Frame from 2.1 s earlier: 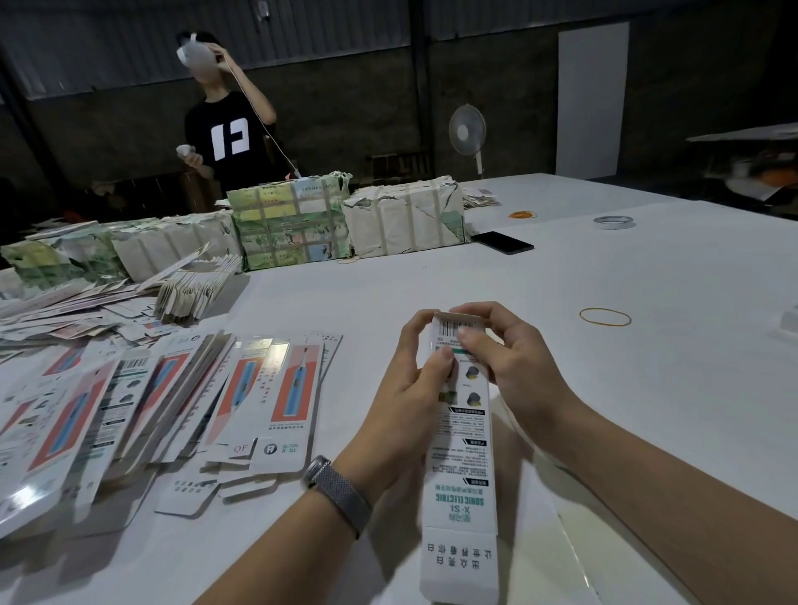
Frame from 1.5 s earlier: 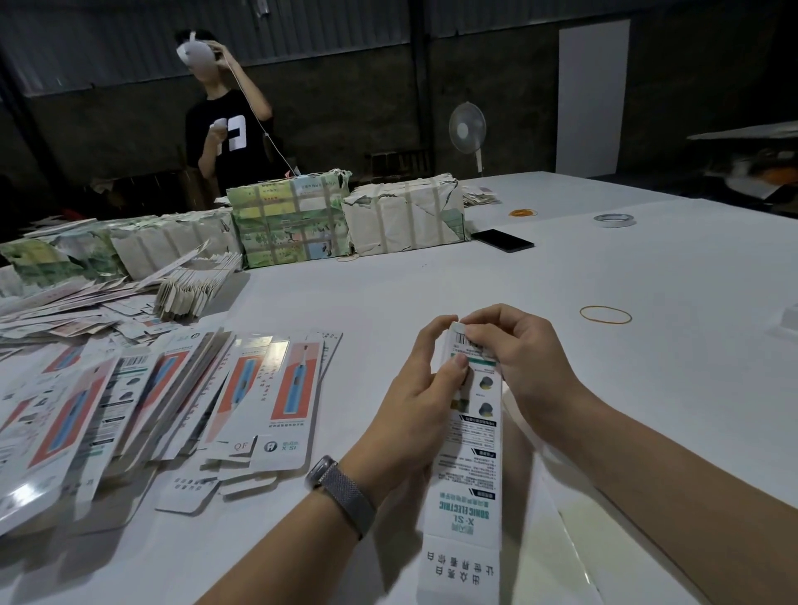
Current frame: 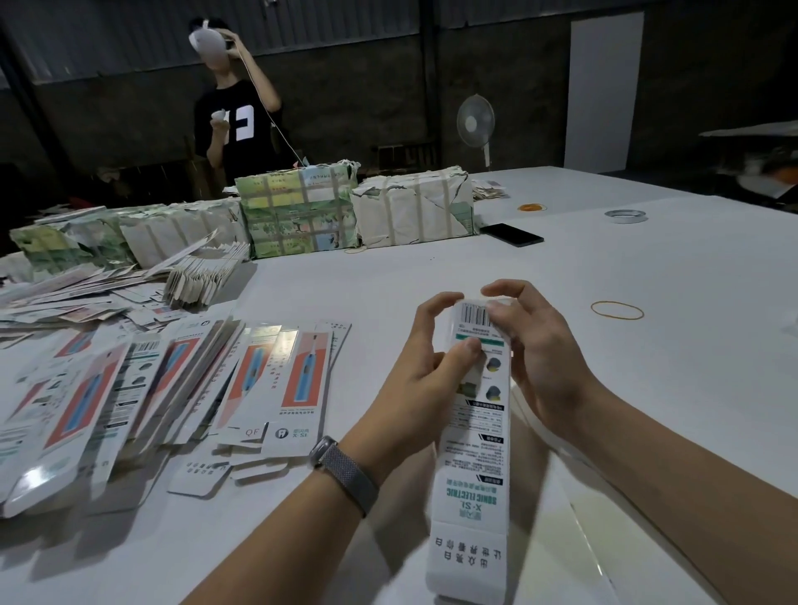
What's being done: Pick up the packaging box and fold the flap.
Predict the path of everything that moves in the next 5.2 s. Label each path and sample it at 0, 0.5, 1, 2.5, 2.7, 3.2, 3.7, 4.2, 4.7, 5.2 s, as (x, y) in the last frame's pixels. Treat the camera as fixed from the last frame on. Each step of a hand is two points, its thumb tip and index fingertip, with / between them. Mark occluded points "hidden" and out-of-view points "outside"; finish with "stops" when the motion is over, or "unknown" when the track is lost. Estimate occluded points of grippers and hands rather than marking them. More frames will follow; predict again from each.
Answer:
white toothbrush packaging box: (474, 439) (482, 432) (488, 434) (505, 407) (505, 409) (689, 300) outside outside hidden hidden
white toothbrush packaging box: (297, 389) (297, 389) (297, 389) (297, 389) (297, 389) (297, 389) (297, 389) (297, 389) (296, 367) (448, 259)
left hand: (473, 337)/(468, 297) (468, 333)/(455, 284) (467, 330)/(454, 290) (404, 306)/(403, 302) (405, 311)/(418, 300) (391, 312)/(397, 292) (416, 351)/(420, 336) (395, 366)/(390, 349) (335, 372)/(330, 336) (407, 301)/(416, 256)
right hand: (484, 301)/(480, 297) (485, 310)/(481, 302) (480, 311)/(476, 302) (446, 401)/(434, 314) (444, 404)/(432, 318) (597, 313)/(596, 264) outside (508, 325)/(501, 315) (442, 382)/(426, 375) (449, 321)/(457, 282)

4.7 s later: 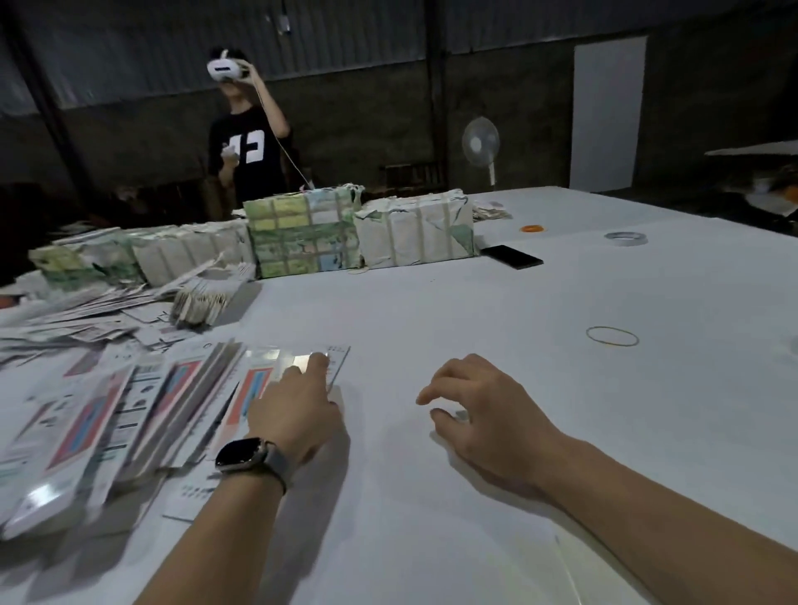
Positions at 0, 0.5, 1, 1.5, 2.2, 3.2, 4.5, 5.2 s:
white toothbrush packaging box: (289, 393) (424, 300) (430, 368) (423, 393) (429, 389) (443, 441) (449, 460) (456, 479)
left hand: (330, 397)/(325, 360) (394, 331)/(402, 290) (388, 329)/(442, 325) (404, 324)/(457, 350) (429, 335)/(425, 332) (405, 331)/(418, 317) (421, 342)/(429, 329) (448, 359)/(457, 349)
right hand: (432, 409)/(417, 402) (438, 350)/(446, 312) (435, 358)/(426, 317) (416, 377)/(417, 321) (446, 365)/(437, 321) (445, 352)/(444, 312) (455, 351)/(458, 319) (457, 355)/(452, 355)

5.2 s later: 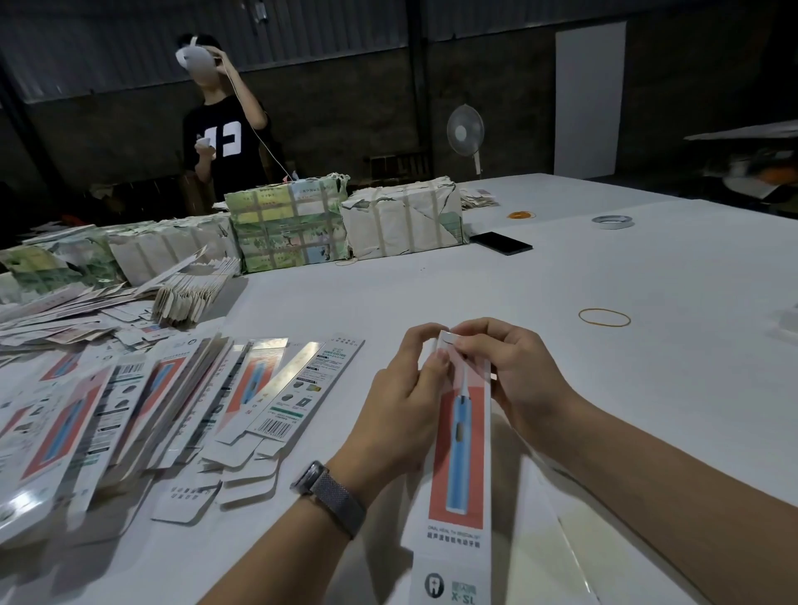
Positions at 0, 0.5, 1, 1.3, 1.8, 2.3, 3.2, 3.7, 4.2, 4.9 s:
white toothbrush packaging box: (459, 464) (480, 462) (470, 465) (470, 467) (462, 460) (449, 451) (541, 306) (780, 316) (758, 300) (758, 300)
white toothbrush packaging box: (297, 394) (297, 394) (297, 394) (297, 394) (297, 394) (297, 394) (297, 394) (297, 394) (297, 394) (374, 333)
left hand: (444, 344)/(453, 334) (456, 350)/(455, 331) (462, 359)/(460, 327) (457, 356)/(458, 322) (446, 347)/(451, 326) (428, 336)/(428, 311) (399, 328)/(379, 302) (436, 362)/(452, 356) (408, 365)/(414, 352) (392, 342)/(369, 299)
right hand: (452, 340)/(448, 340) (459, 337)/(451, 341) (465, 334)/(460, 340) (471, 332)/(462, 338) (476, 322)/(458, 332) (462, 327)/(464, 327) (499, 323)/(505, 267) (760, 309)/(748, 292) (417, 342)/(413, 329) (418, 352)/(414, 325)

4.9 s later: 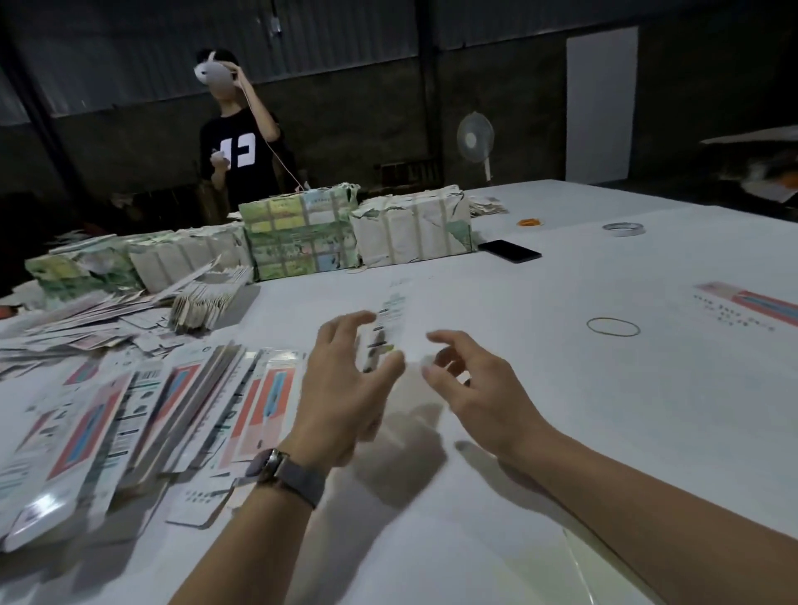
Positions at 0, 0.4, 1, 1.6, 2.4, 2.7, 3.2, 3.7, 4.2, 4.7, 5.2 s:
white toothbrush packaging box: (382, 343) (428, 376) (437, 388) (429, 380) (442, 397) (443, 398) (427, 433) (443, 443) (448, 457) (449, 458) (455, 470)
left hand: (399, 351)/(377, 309) (435, 350)/(445, 322) (422, 366)/(446, 314) (412, 344)/(433, 309) (420, 340)/(435, 361) (423, 344)/(443, 353) (379, 319)/(394, 303) (418, 337)/(428, 312) (428, 345)/(443, 332) (426, 346)/(425, 329) (440, 352)/(452, 336)
right hand: (425, 361)/(421, 335) (450, 325)/(462, 300) (443, 330)/(444, 308) (468, 332)/(460, 296) (454, 325)/(459, 287) (447, 334)/(471, 282) (419, 366)/(427, 306) (446, 335)/(443, 314) (453, 344)/(451, 344) (454, 344)/(457, 322) (463, 336)/(459, 348)

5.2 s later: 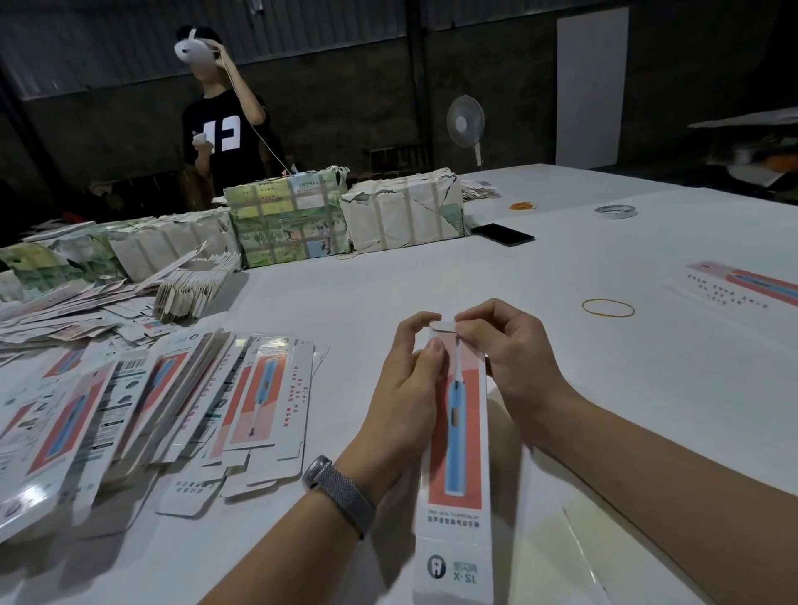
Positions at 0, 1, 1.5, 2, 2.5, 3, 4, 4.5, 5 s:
white toothbrush packaging box: (455, 452) (455, 456) (457, 456) (450, 457) (425, 453) (430, 448) (500, 352) outside (792, 270)
left hand: (436, 333)/(448, 317) (461, 343)/(459, 317) (465, 345)/(458, 307) (459, 342)/(452, 311) (432, 329)/(427, 312) (431, 327)/(427, 308) (398, 312)/(376, 302) (426, 336)/(436, 328) (414, 369)/(413, 354)
right hand: (459, 318)/(456, 329) (456, 321)/(452, 333) (464, 320)/(452, 324) (469, 317)/(449, 325) (454, 331)/(448, 308) (448, 321)/(452, 320) (467, 353)/(469, 307) outside (450, 333)/(441, 327)

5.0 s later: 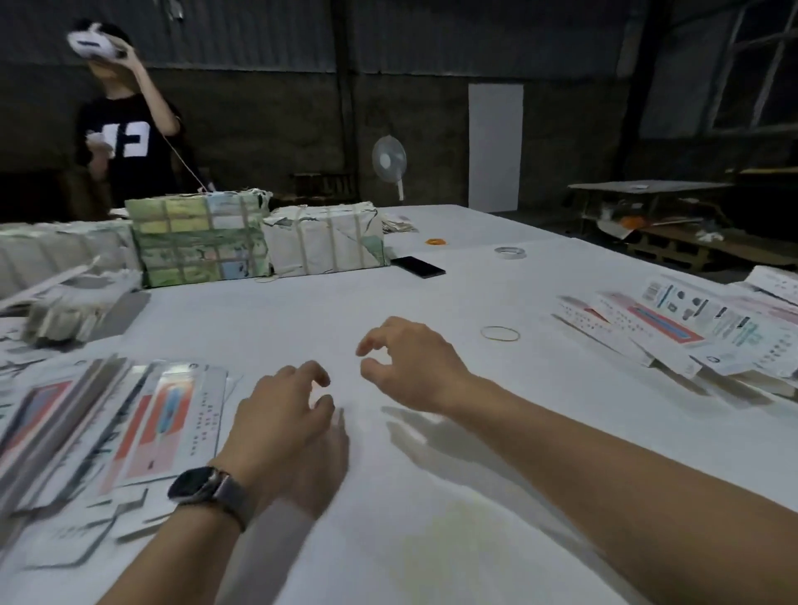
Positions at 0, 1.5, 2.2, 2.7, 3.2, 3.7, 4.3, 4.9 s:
white toothbrush packaging box: (175, 420) (344, 385) (337, 393) (326, 394) (339, 401) (338, 391) (352, 422) (356, 434)
left hand: (328, 391)/(328, 377) (339, 346)/(330, 335) (334, 334)/(365, 335) (292, 331)/(347, 341) (312, 338)/(344, 337) (319, 335)/(336, 342) (320, 332)/(302, 309) (325, 340)/(329, 314)
right hand: (362, 356)/(354, 351) (354, 341)/(337, 322) (335, 345)/(322, 305) (318, 371)/(349, 315) (338, 355)/(328, 326) (341, 350)/(341, 302) (352, 341)/(333, 322) (356, 335)/(347, 314)

